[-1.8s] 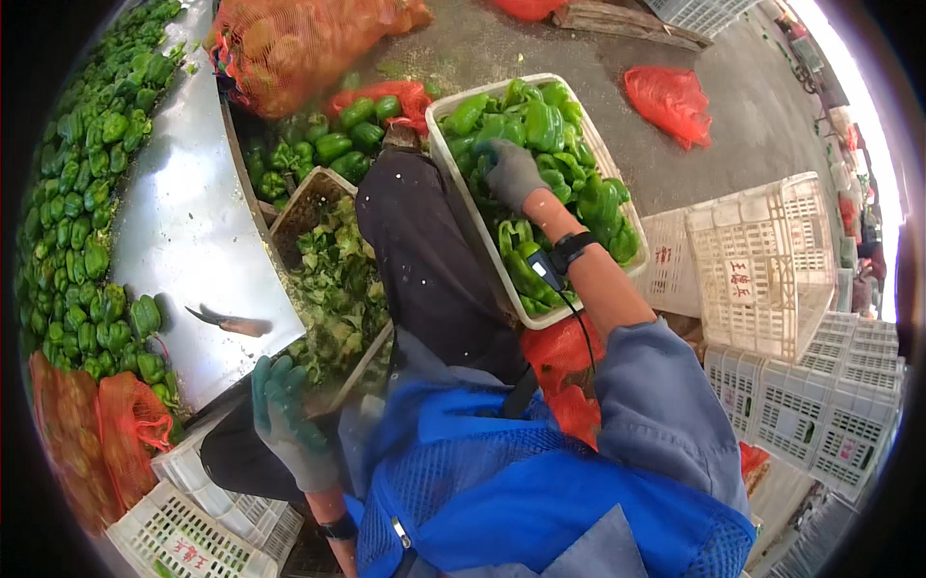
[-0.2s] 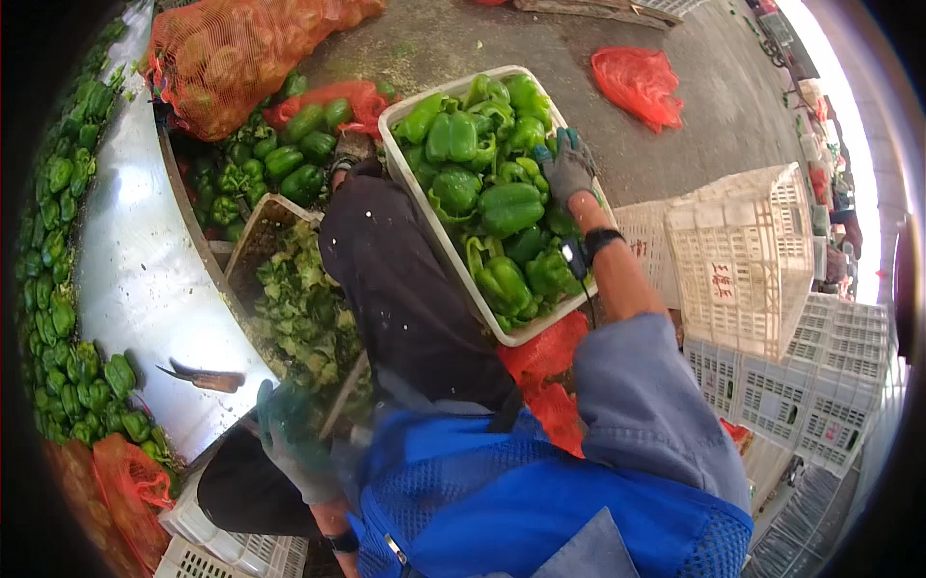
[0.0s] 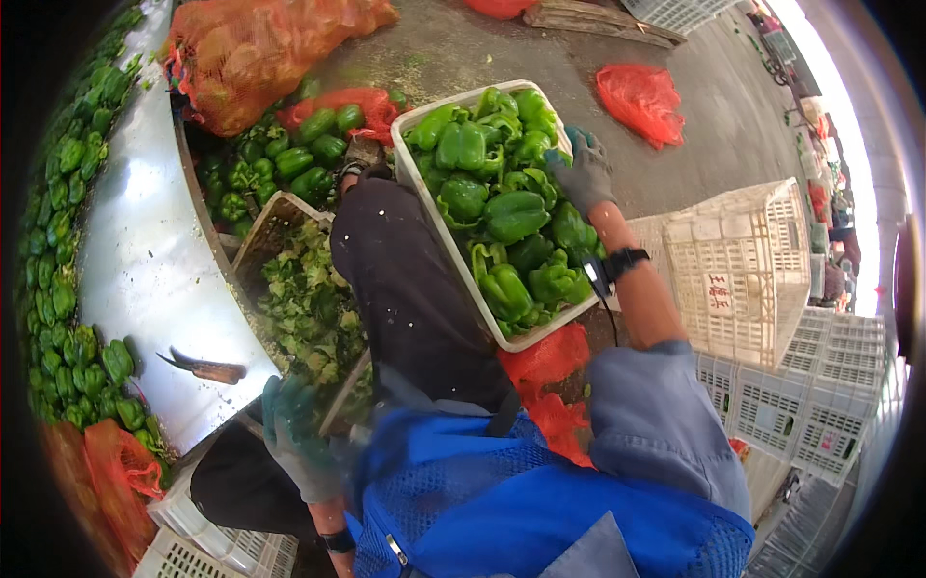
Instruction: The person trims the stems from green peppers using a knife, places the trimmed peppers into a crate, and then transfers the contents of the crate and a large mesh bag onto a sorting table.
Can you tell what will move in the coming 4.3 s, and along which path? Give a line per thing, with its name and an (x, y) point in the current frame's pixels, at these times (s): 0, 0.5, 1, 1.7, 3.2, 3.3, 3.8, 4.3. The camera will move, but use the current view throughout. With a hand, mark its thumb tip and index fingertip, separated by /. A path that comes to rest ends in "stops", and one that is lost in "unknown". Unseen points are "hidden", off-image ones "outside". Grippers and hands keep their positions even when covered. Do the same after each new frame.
left hand: (308, 406)/(277, 374) (289, 416)/(288, 395) (321, 427)/(286, 393) (325, 404)/(297, 377) (313, 393)/(285, 364) (314, 393)/(286, 362) (303, 386)/(301, 374) (301, 385)/(284, 358)
right hand: (548, 153)/(571, 130) (482, 194)/(506, 156) (515, 247)/(549, 209) (559, 211)/(584, 193) (516, 98)/(534, 98) (496, 88)/(510, 97) (520, 95)/(541, 69) (491, 111)/(513, 85)

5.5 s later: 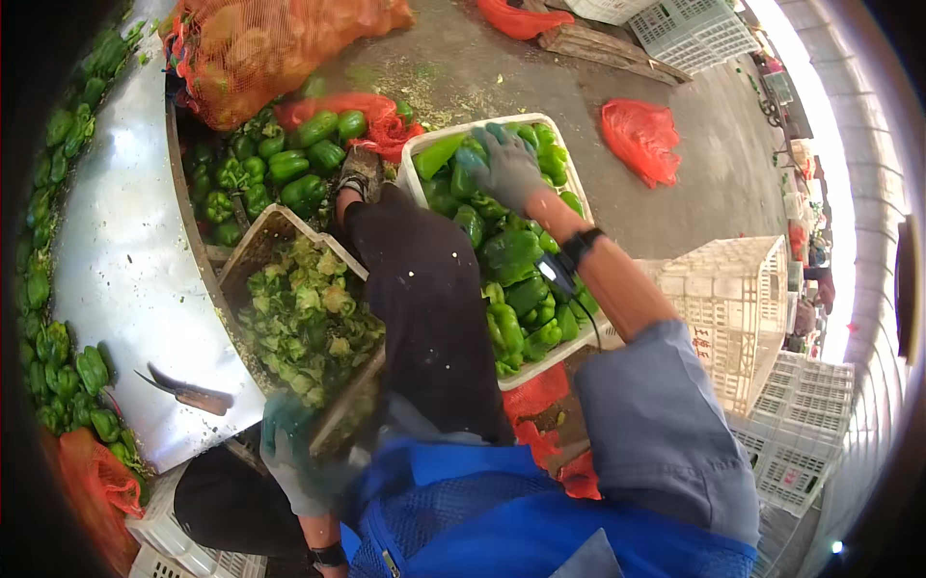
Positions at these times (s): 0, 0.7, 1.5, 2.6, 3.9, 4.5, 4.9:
left hand: (301, 420)/(284, 391) (315, 420)/(305, 386) (291, 431)/(288, 401) (306, 438)/(295, 407) (305, 432)/(294, 400) (305, 435)/(298, 402) (317, 442)/(301, 407)
right hand: (467, 163)/(484, 128) (470, 233)/(495, 190) (528, 295)/(548, 259) (554, 250)/(579, 224) (570, 316)/(569, 322) (616, 293)/(605, 289) (601, 305)/(595, 297)

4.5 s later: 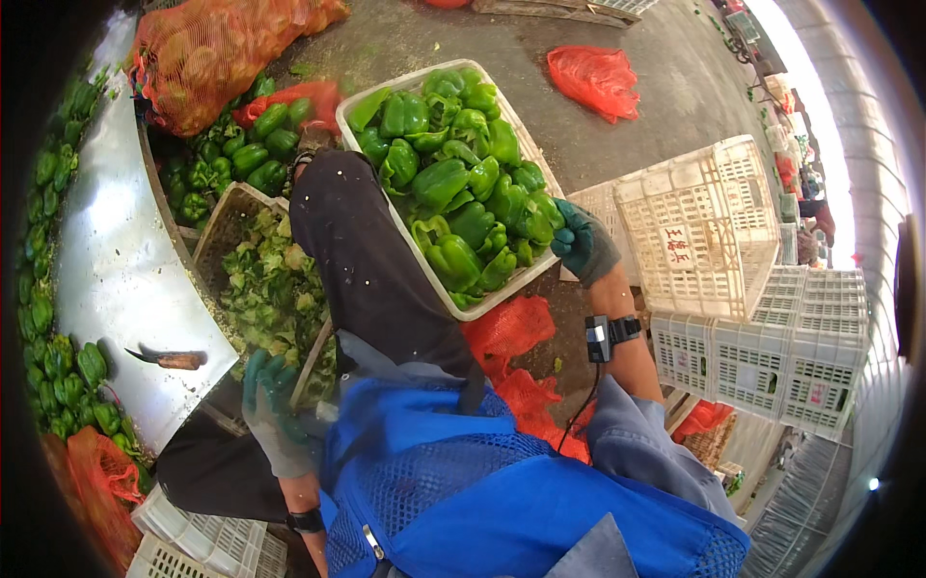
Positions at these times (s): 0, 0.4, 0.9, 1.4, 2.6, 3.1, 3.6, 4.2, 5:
white crate of trimmed green peppers: (454, 185) (454, 185) (454, 185) (454, 185) (454, 185) (454, 185) (454, 185) (454, 185) (427, 163)
left hand: (264, 377)/(261, 351) (276, 384)/(264, 356) (270, 378)/(264, 352) (267, 373)/(269, 349) (289, 388)/(274, 368) (271, 372)/(260, 350) (272, 375)/(250, 348) (258, 357)/(250, 338) (261, 359)/(252, 342)
right hand: (563, 205)/(551, 203) (553, 221)/(548, 218) (524, 253)/(542, 243) (541, 236)/(552, 244) (492, 118)/(517, 102) (449, 144)/(479, 117) (379, 147)/(409, 104) (533, 258)/(524, 262) (525, 224)/(518, 237)

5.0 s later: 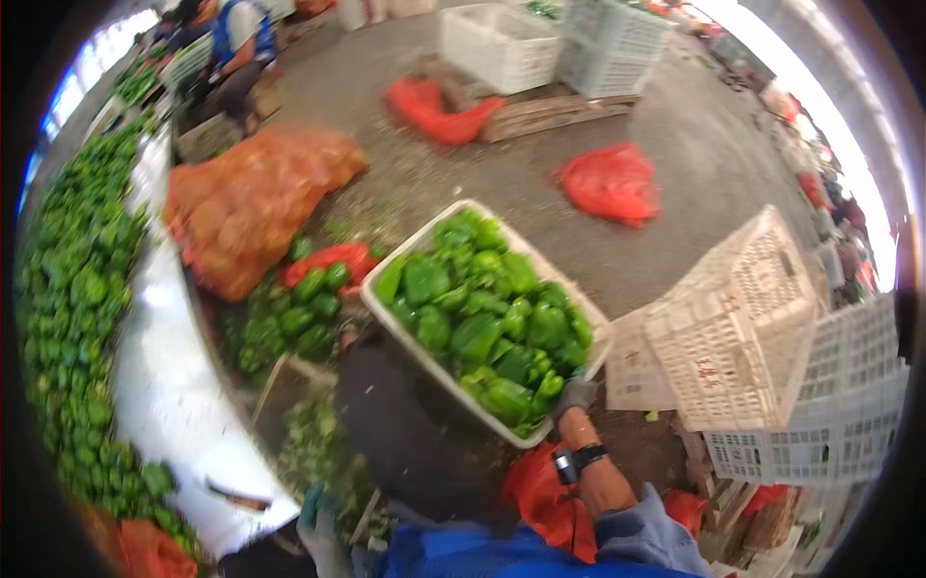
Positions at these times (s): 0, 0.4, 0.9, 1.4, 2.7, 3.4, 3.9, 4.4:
white crate of trimmed green peppers: (486, 321) (506, 322) (530, 303) (503, 312) (510, 316) (516, 284) (515, 285) (518, 303)
left hand: (331, 498)/(324, 483) (328, 524)/(322, 503) (290, 489)/(282, 467) (300, 457)/(302, 428) (421, 266)/(415, 245) (451, 247)/(445, 232) (453, 237)/(443, 231) (448, 236)/(439, 232)
right hand: (587, 365)/(582, 376) (596, 353)/(589, 366) (612, 353)/(607, 359) (622, 380)/(625, 387) (613, 406)/(621, 410) (600, 409)/(603, 418) stops

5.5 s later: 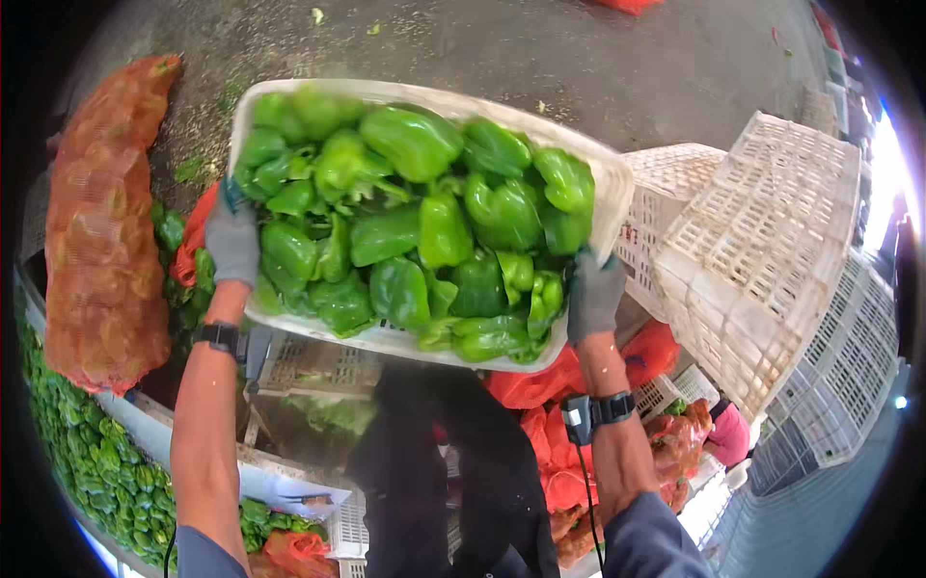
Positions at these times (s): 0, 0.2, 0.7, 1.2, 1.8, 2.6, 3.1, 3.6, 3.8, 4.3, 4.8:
white crate of trimmed green peppers: (422, 224) (421, 174) (417, 153) (429, 153) (430, 148) (436, 169) (429, 184) (353, 318) (275, 405) hidden hidden
left hand: (243, 189)/(239, 182) (231, 202)/(228, 199) (263, 209)/(246, 200) (275, 220)/(256, 209) (267, 235)/(244, 217) (280, 247)/(289, 247) (260, 275)/(280, 291) (121, 440)/(157, 436) unknown
right hand: (588, 249)/(581, 250) (610, 136)/(608, 156) (600, 88)/(596, 115) (607, 95)/(603, 114) (600, 101)/(597, 125) (601, 93)/(592, 117) (602, 91)/(592, 123) (664, 195)/(631, 223) (756, 233)/(702, 255) unknown

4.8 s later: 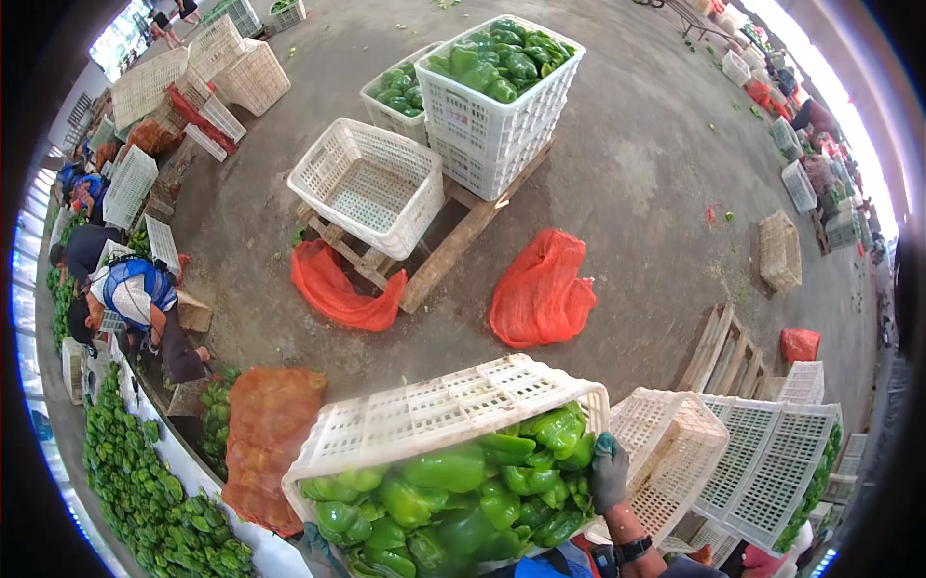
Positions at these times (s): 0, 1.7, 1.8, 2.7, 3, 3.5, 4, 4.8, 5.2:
white crate of trimmed green peppers: (451, 484) (439, 252) (430, 240) (443, 260) (456, 270) (452, 269) (453, 272) (415, 210) (420, 212)
empty white plastic crate: (366, 185) (366, 185) (366, 185) (366, 185) (362, 177) (287, 246) (289, 281) stops
left hand: (323, 537)/(322, 529) (368, 312)/(375, 317) (355, 301)/(368, 299) (336, 240)/(323, 246) (345, 209)/(345, 223) (278, 305)/(277, 310) (354, 325)/(354, 330) (336, 255)/(347, 255) (336, 257)/(349, 259)
right hand: (602, 438)/(594, 448) (513, 176)/(519, 196) (494, 172)/(499, 187) (512, 204)/(518, 207) (523, 222)/(528, 224) (521, 221)/(523, 227) (532, 222)/(536, 227) (495, 192)/(496, 197) (501, 193)/(505, 203)

